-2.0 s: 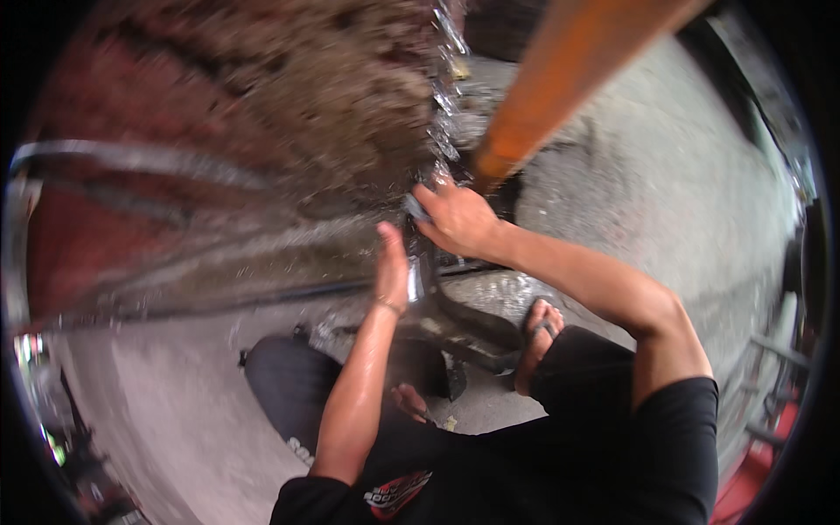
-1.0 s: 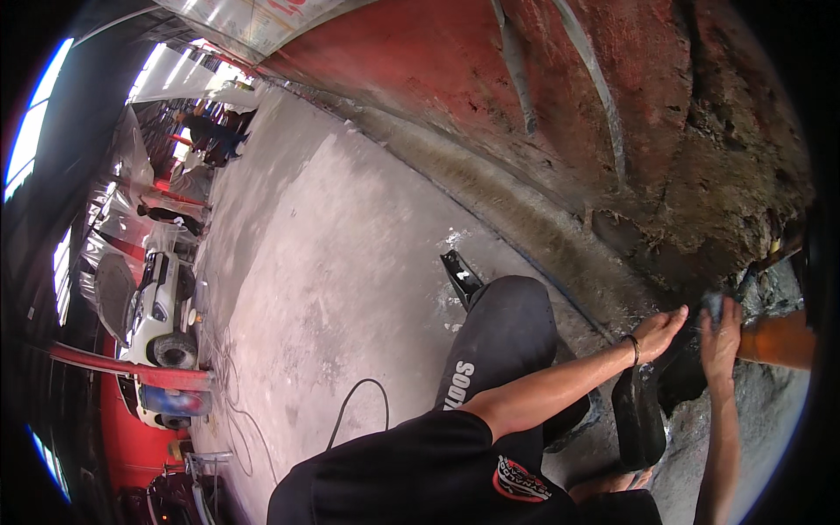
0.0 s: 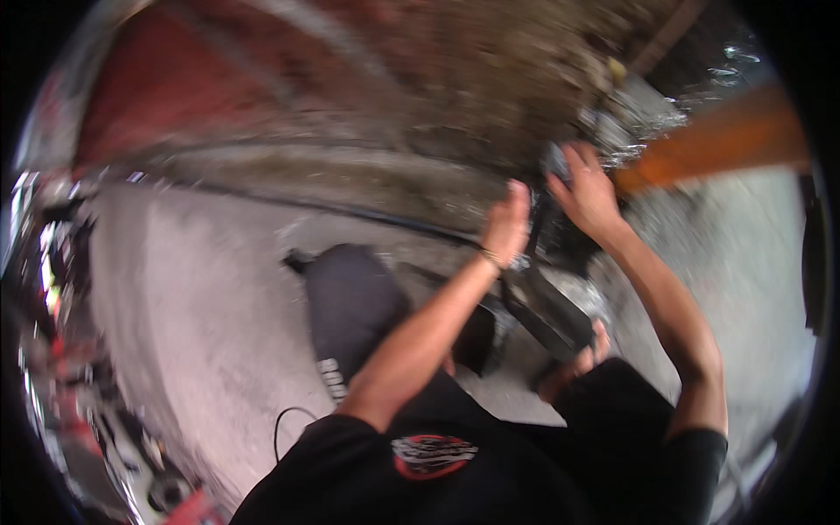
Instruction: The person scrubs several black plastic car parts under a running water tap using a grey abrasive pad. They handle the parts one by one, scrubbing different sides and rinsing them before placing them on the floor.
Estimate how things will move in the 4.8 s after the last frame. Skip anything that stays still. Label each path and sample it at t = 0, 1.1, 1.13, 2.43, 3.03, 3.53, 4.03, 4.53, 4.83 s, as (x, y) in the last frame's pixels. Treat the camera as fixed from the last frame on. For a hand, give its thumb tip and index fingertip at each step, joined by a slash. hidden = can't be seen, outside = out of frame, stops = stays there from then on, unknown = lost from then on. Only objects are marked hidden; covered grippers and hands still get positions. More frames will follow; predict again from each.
grey abrasive pad: (555, 163) (553, 175) (561, 170) (545, 167) (552, 155) (513, 182) (516, 180) (549, 189) (545, 193)
long black plastic mud flap: (541, 282) (526, 230) (527, 231) (543, 232) (579, 252) (477, 180) (475, 185) (513, 202) (509, 223)
left hand: (516, 175)/(521, 214) (531, 200)/(513, 182) (533, 202)/(511, 182) (536, 192)/(547, 182) (555, 188)/(565, 182) (469, 177)/(485, 168) (479, 196)/(460, 197) (495, 192)/(505, 182) (459, 193)/(496, 186)
right hand: (553, 181)/(558, 155) (558, 175)/(555, 160) (566, 162)/(559, 154) (543, 192)/(546, 160) (561, 169)/(552, 128) (533, 197)/(514, 162) (514, 195)/(505, 175) (547, 208)/(537, 182) (537, 212)/(534, 183)

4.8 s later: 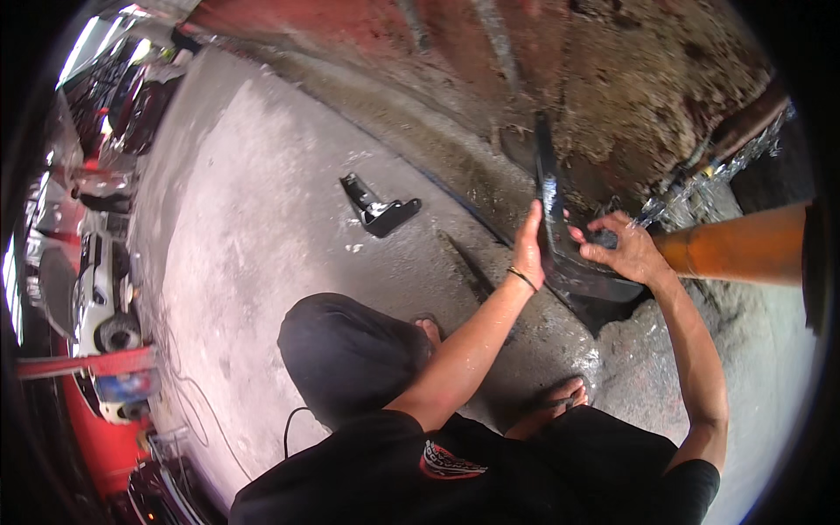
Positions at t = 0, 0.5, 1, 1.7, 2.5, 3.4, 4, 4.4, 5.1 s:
grey abrasive pad: (601, 239) (576, 258) (619, 233) (629, 220) (624, 213) (593, 219) (583, 207) (571, 213) (579, 226)
long black plastic mud flap: (558, 249) (555, 227) (557, 238) (545, 221) (564, 207) (563, 203) (540, 196) (540, 195) (570, 247)
left hand: (528, 200)/(563, 213) (553, 228)/(546, 221) (546, 229)/(545, 225) (573, 253)/(551, 237) (588, 240)/(556, 210) (585, 229)/(559, 206) (568, 229)/(541, 205) (564, 222)/(540, 198) (567, 246)/(571, 234)
right hand: (586, 250)/(596, 227) (570, 266)/(580, 255) (599, 231)/(603, 235) (616, 227)/(621, 210) (626, 225)/(622, 210) (596, 230)/(598, 213) (573, 231)/(573, 211) (573, 224)/(573, 202) (585, 245)/(585, 223)

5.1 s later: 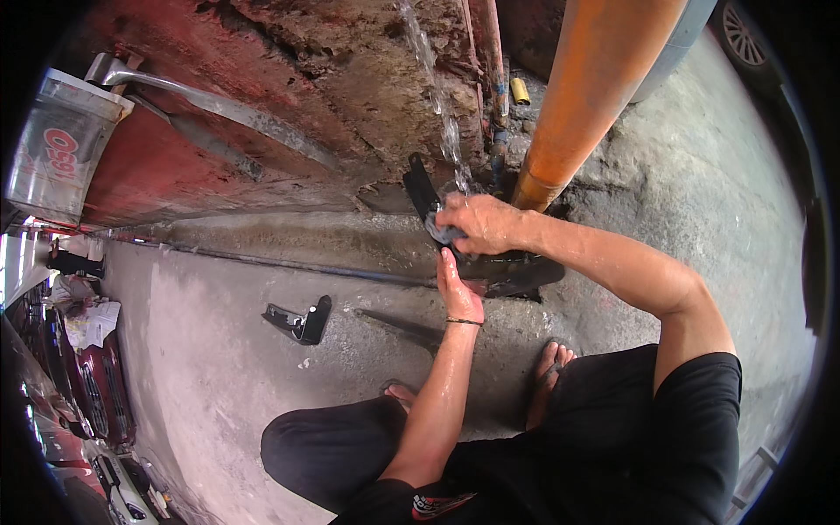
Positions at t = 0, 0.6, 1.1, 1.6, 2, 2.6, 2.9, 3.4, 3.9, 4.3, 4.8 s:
grey abrasive pad: (442, 228) (474, 167) (470, 168) (504, 164) (494, 183) (495, 224) (494, 228) (507, 206) (501, 210) (482, 189) (472, 203)
long black plastic mud flap: (453, 249) (406, 215) (386, 208) (412, 213) (414, 212) (426, 217) (428, 221) (439, 209) (454, 227) (467, 246) (470, 263)
left hand: (447, 251)/(450, 238) (437, 234)/(400, 219) (421, 219)/(386, 216) (437, 219)/(397, 213) (436, 219)/(396, 210) (451, 231)/(412, 217) (450, 234)/(413, 222) (464, 231)/(426, 207) (426, 234)/(443, 236) (457, 239)/(471, 246) (471, 266)/(480, 274)
right hand: (457, 239)/(447, 222) (488, 147)/(467, 138) (485, 171)/(475, 157) (502, 158)/(506, 141) (492, 195)/(490, 160) (510, 244)/(484, 211) (510, 246)/(485, 214) (518, 221)/(494, 187) (519, 222)/(490, 200) (505, 204)/(475, 197) (495, 213)/(468, 209)

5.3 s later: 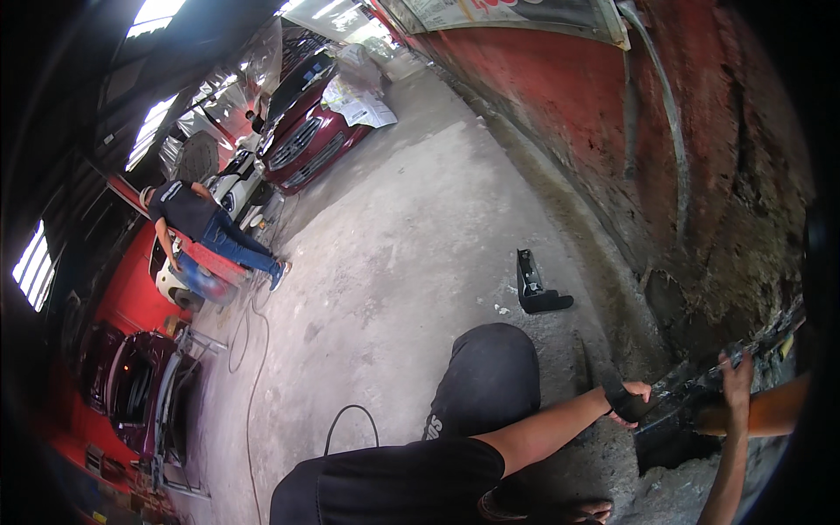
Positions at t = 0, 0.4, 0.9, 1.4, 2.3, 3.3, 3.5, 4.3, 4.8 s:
grey abrasive pad: (734, 356) (696, 376) (711, 366) (714, 371) (721, 362) (711, 345) (697, 355) (700, 364) (688, 387)
long black plastic mud flap: (643, 404) (649, 417) (663, 426) (662, 437) (665, 440) (648, 428) (646, 426) (635, 424) (614, 424)
left hand: (646, 394)/(647, 403) (657, 427)/(660, 412) (687, 402)/(691, 410) (683, 404)/(688, 391) (686, 397)/(689, 386) (669, 397)/(676, 409) (663, 404)/(673, 394) (647, 411)/(659, 385) (551, 318)/(548, 298)
right hand: (725, 358)/(739, 347) (688, 387)/(703, 365) (705, 386)/(719, 356) (703, 392)/(716, 367) (714, 375)/(729, 352) (706, 359)/(724, 335) (694, 372)/(707, 344) (686, 371)/(692, 360) (679, 401)/(687, 404)

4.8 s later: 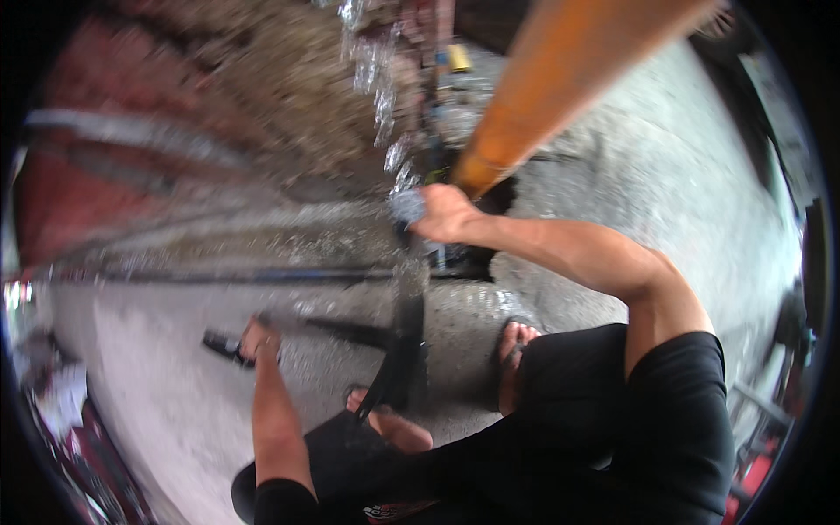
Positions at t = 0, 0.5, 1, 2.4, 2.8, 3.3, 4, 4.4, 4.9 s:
grey abrasive pad: (407, 206) (407, 211) hidden (393, 219) (420, 182) (407, 168) (368, 175) (436, 179) (429, 165)
long black plastic mud flap: (407, 315) (377, 326) (422, 354) (412, 314) (435, 278) (440, 296) (409, 224) (472, 232) (498, 215)
L-shaped black plastic mud flap: (230, 346) (222, 349) (653, 266) (640, 107) stops
left hand: (275, 324)/(255, 319) (207, 318)/(207, 312) (616, 281)/(622, 254) (345, 320)/(326, 334) (424, 231)/(407, 217) (391, 219)/(383, 204) (378, 194)/(391, 188) (422, 190)/(419, 202) (432, 181)/(430, 203)
right hand: (417, 224)/(427, 212) (409, 234)/(418, 213) (450, 276)/(445, 246) (419, 222)/(404, 191) (429, 193)/(411, 167) (395, 191)/(400, 158) (391, 199)/(362, 161) (441, 217)/(414, 159) (434, 197)/(416, 159)

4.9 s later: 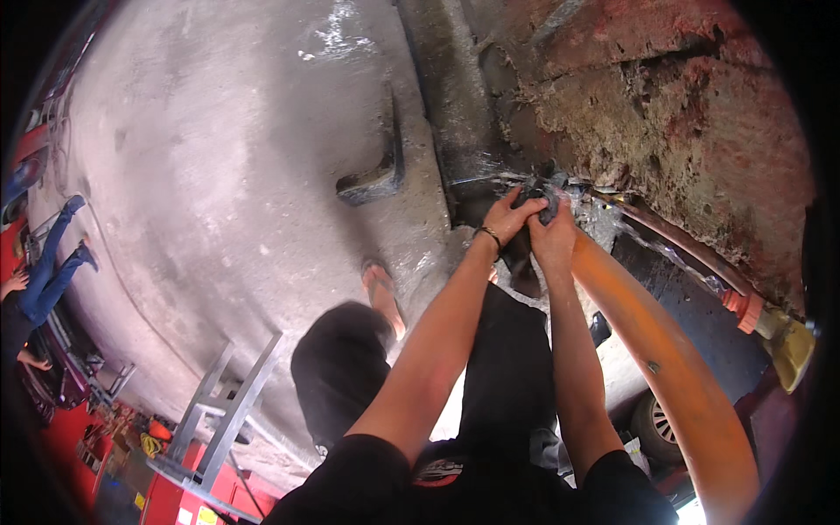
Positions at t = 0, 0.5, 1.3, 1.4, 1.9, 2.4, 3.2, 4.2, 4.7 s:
grey abrasive pad: (550, 201) (543, 146) (549, 149) (537, 154) (514, 184) (523, 189) (554, 152) (509, 195) hidden
long black plastic mud flap: (521, 243) (485, 202) (488, 195) (477, 175) (478, 173) (477, 187) (509, 171) (464, 197) (460, 192)
left hand: (539, 201)/(516, 190) (526, 166)/(535, 154) (525, 161)/(536, 154) (531, 158)/(543, 160) (520, 171)/(530, 153) (521, 171)/(535, 157) (529, 151)/(552, 171) (509, 165)/(539, 180) (501, 173)/(514, 168)
right hand: (532, 206)/(552, 191) (527, 174)/(540, 156) (529, 178)/(544, 156) (524, 191)/(538, 171) (515, 203)/(532, 172) (520, 206)/(539, 179) (544, 182)/(555, 157) (508, 212)/(520, 196) (533, 180)/(539, 161)

